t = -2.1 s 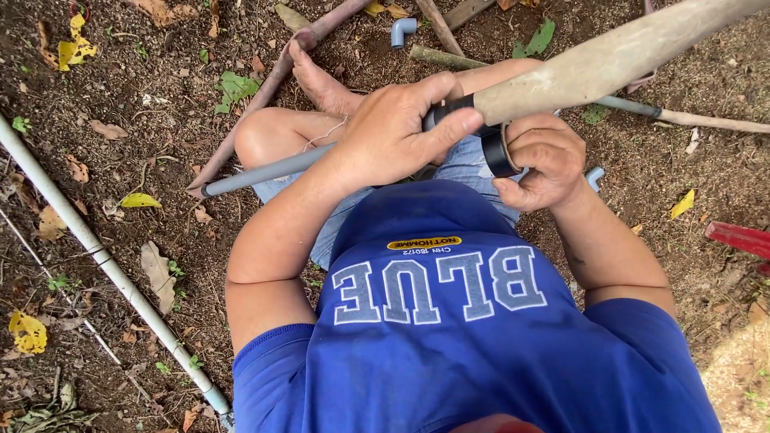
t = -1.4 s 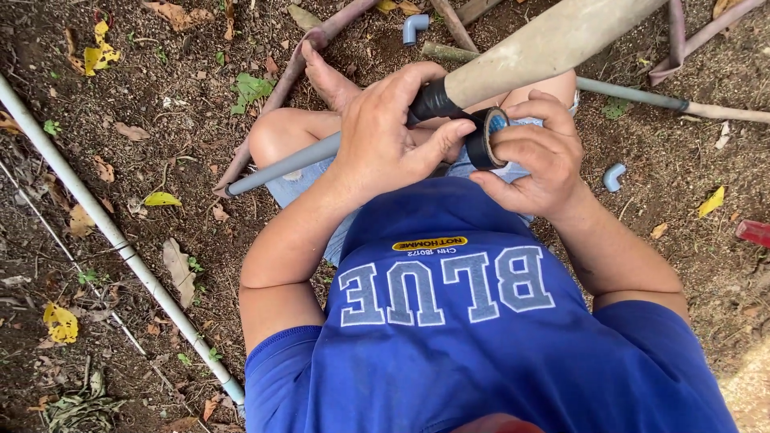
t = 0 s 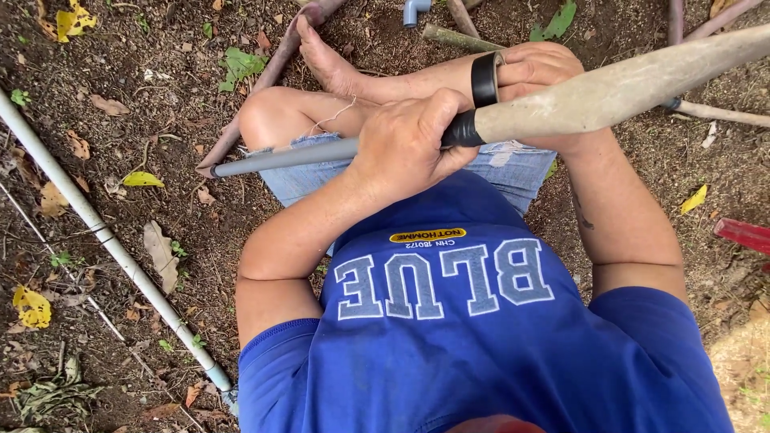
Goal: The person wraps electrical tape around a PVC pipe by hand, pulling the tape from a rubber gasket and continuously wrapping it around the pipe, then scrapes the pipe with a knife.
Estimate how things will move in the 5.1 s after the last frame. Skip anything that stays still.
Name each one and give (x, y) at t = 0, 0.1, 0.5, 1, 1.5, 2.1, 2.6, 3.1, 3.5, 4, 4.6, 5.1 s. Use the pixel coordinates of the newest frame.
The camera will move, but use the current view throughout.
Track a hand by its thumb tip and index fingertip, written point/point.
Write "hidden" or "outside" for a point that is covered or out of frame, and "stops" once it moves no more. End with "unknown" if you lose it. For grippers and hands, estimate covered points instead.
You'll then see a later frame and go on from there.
grey PVC pipe joined to a wooden stick: (464, 127) (465, 126) (466, 140) (471, 146) (476, 138) (481, 129) (462, 90) (466, 79) (456, 77) (471, 69) (459, 82) (485, 95)
roll of black electrical tape: (486, 79) (486, 79) (480, 92) (472, 88) (463, 70) (475, 52) (443, 19) (464, 33) (470, 63) (488, 170) (511, 156) (511, 125)
left hand: (470, 136)/(454, 112) (472, 135)/(456, 108) (476, 156)/(461, 110) (473, 160)/(458, 125) (470, 150)/(462, 97) (489, 95)/(475, 53) (463, 75)/outside (491, 110)/outside (474, 88)/(462, 48) (471, 94)/(470, 32) (457, 107)/(467, 56) (482, 81)/(490, 79)
right hand: (474, 106)/(504, 108) (473, 104)/(498, 108) (490, 135)/(471, 92) (545, 63)/(486, 79) (552, 36)/(477, 55) (535, 36)/(487, 38) (517, 206)/(486, 187) (471, 87)/(466, 50) (464, 112)/(478, 92) (475, 205)/(490, 194) (487, 183)/(516, 182) (497, 150)/(522, 146)

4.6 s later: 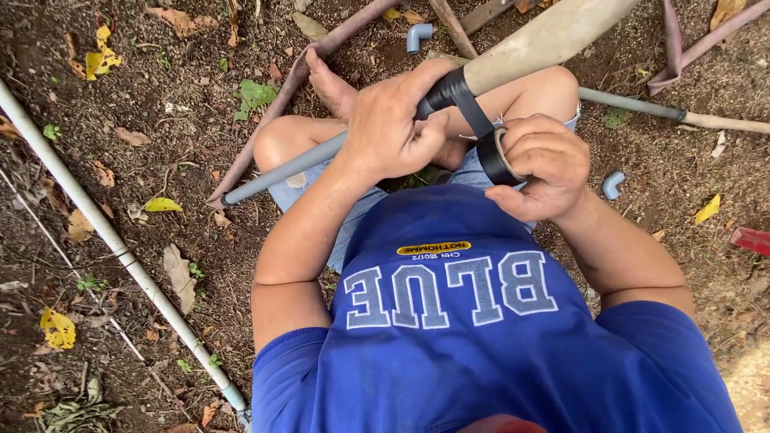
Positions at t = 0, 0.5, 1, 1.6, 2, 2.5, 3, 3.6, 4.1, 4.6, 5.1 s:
grey PVC pipe joined to a wooden stick: (445, 91) (470, 101) (459, 95) (476, 86) (447, 91) (444, 85) (405, 74) (406, 86) (422, 89) (444, 76) (436, 81)
roll of black electrical tape: (502, 156) (501, 128) (496, 121) (497, 118) (490, 121) (481, 110) (444, 83) (444, 94) (454, 90) hidden hidden
left hand: (446, 114)/(451, 67) (465, 88)/(475, 86) (487, 108)/(460, 79) (480, 85)/(489, 53) (473, 96)/(453, 64) (471, 88)/(455, 57) (440, 73)/(428, 49) (439, 91)/(430, 64) (448, 110)/(448, 69) (459, 92)/(447, 46) (473, 89)/(444, 62)
right hand: (481, 184)/(510, 180) (491, 153)/(514, 147) (484, 145)/(505, 137) (484, 146)/(499, 136) (478, 146)/(492, 136) (480, 140)/(502, 104) (618, 147)/(621, 145) (574, 168)/(578, 162) (541, 121)/(545, 116) (447, 104)/(450, 86) (449, 104)/(458, 110)

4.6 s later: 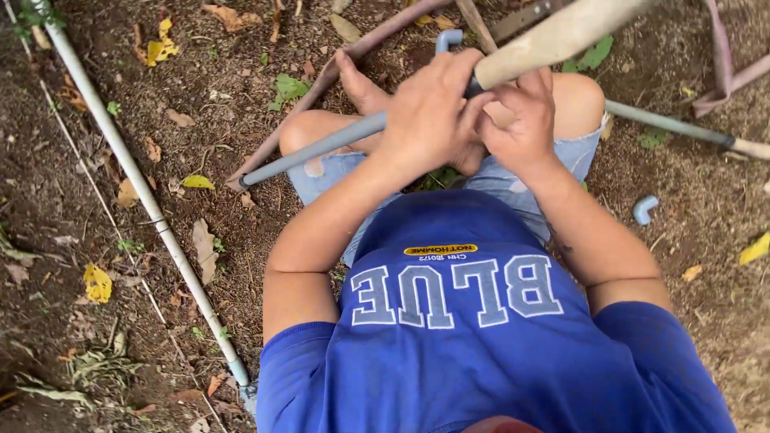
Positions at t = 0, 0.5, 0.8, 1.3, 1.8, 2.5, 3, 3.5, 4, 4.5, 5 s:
grey PVC pipe joined to a wooden stick: (472, 83) (466, 89) (468, 88) (484, 97) (475, 98) (470, 100) (471, 111) (476, 108) (478, 110) (477, 115) (472, 123)
roll of black electrical tape: hidden hidden hidden (502, 109) (493, 113) (492, 116) (489, 103) (492, 103) (505, 128) (492, 114) (490, 119)
left hand: (486, 99)/(477, 54) (501, 97)/(475, 70) (511, 96)/(479, 70) (479, 109)/(465, 92) (480, 106)/(474, 78) (465, 120)/(451, 106) (458, 107)/(464, 121) (468, 105)/(468, 105) (488, 128)/(480, 91) (475, 297)/(532, 180) outside/(503, 431)
right hand: (475, 111)/(479, 93) (479, 112)/(488, 118) (474, 109)/(488, 118) (492, 118)/(506, 114) (483, 126)/(496, 116) (486, 129)/(496, 117) (480, 134)/(494, 118) (487, 134)/(500, 120) (480, 133)/(500, 122) (482, 138)/(501, 130) (477, 143)/(496, 135)

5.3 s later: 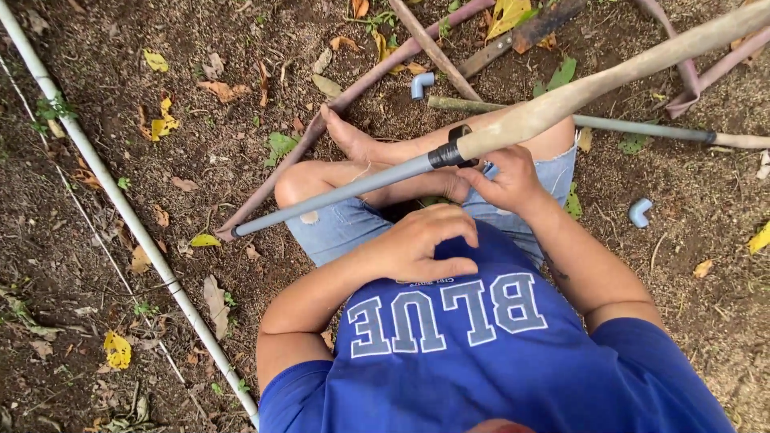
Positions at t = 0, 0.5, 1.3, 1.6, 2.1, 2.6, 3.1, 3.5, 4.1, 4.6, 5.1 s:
grey PVC pipe joined to a wooden stick: (446, 155) (400, 99) (415, 107) (416, 113) (418, 108) (405, 109) (419, 82) (448, 49) (430, 73) (418, 72) (422, 79)
roll of black electrical tape: (464, 146) (428, 116) (431, 118) (433, 122) (431, 119) (419, 121) (435, 94) (457, 66) (447, 90) (439, 86) (435, 89)
rusty machete knife: (532, 31) (532, 31) (532, 31) (532, 31) (525, 7) (538, 0) (553, 25) hidden hidden (544, 97) (531, 83)
left hand: (472, 273)/(473, 241) (420, 128)/(418, 111) (434, 130)/(425, 97) (437, 136)/(417, 91) (437, 132)/(415, 87) (425, 126)/(408, 97) (433, 108)/(438, 97) (463, 82)/(459, 61) (460, 106)/(422, 53) (454, 104)/(404, 50) (460, 112)/(408, 53)
right hand: (457, 170)/(473, 162) (430, 137)/(432, 123) (465, 46)/(465, 34) (464, 47)/(477, 33) (464, 38)/(466, 33) (463, 45)/(472, 38) (557, 24)/(551, 5) unknown

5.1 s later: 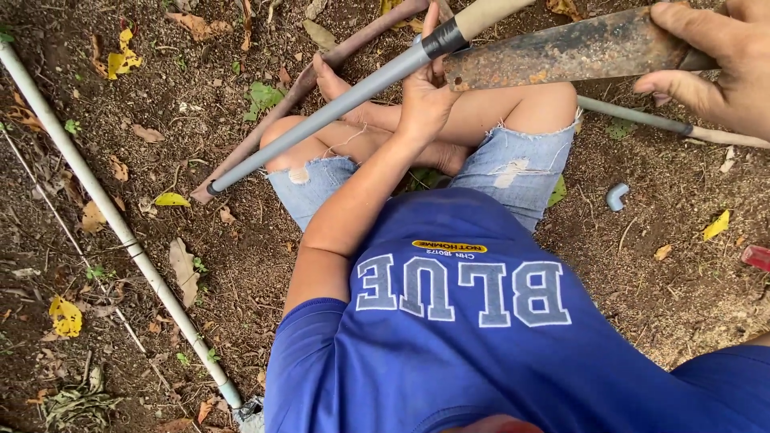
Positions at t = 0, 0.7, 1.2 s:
right hand: (643, 77)/(662, 6) (656, 56)/outside (636, 59)/(655, 26)

